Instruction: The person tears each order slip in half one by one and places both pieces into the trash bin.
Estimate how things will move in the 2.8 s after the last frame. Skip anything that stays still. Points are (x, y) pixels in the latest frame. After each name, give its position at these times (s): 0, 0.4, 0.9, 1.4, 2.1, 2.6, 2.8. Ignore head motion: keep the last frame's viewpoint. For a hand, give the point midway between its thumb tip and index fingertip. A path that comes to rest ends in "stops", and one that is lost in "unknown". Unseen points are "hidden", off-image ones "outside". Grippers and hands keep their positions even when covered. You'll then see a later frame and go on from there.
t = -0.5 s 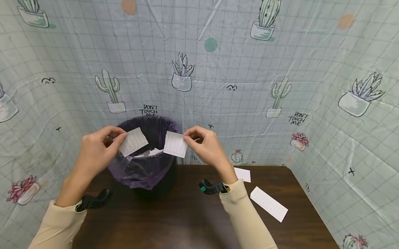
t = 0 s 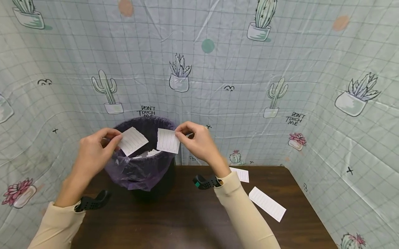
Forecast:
white lined order slip: (168, 140) (166, 139) (163, 139) (161, 139) (160, 136) stops
left hand: (125, 136) (125, 137) (124, 138) (125, 138) (126, 142) (125, 146) (126, 149)
right hand: (178, 134) (176, 132) (173, 131) (171, 132) (170, 129) stops

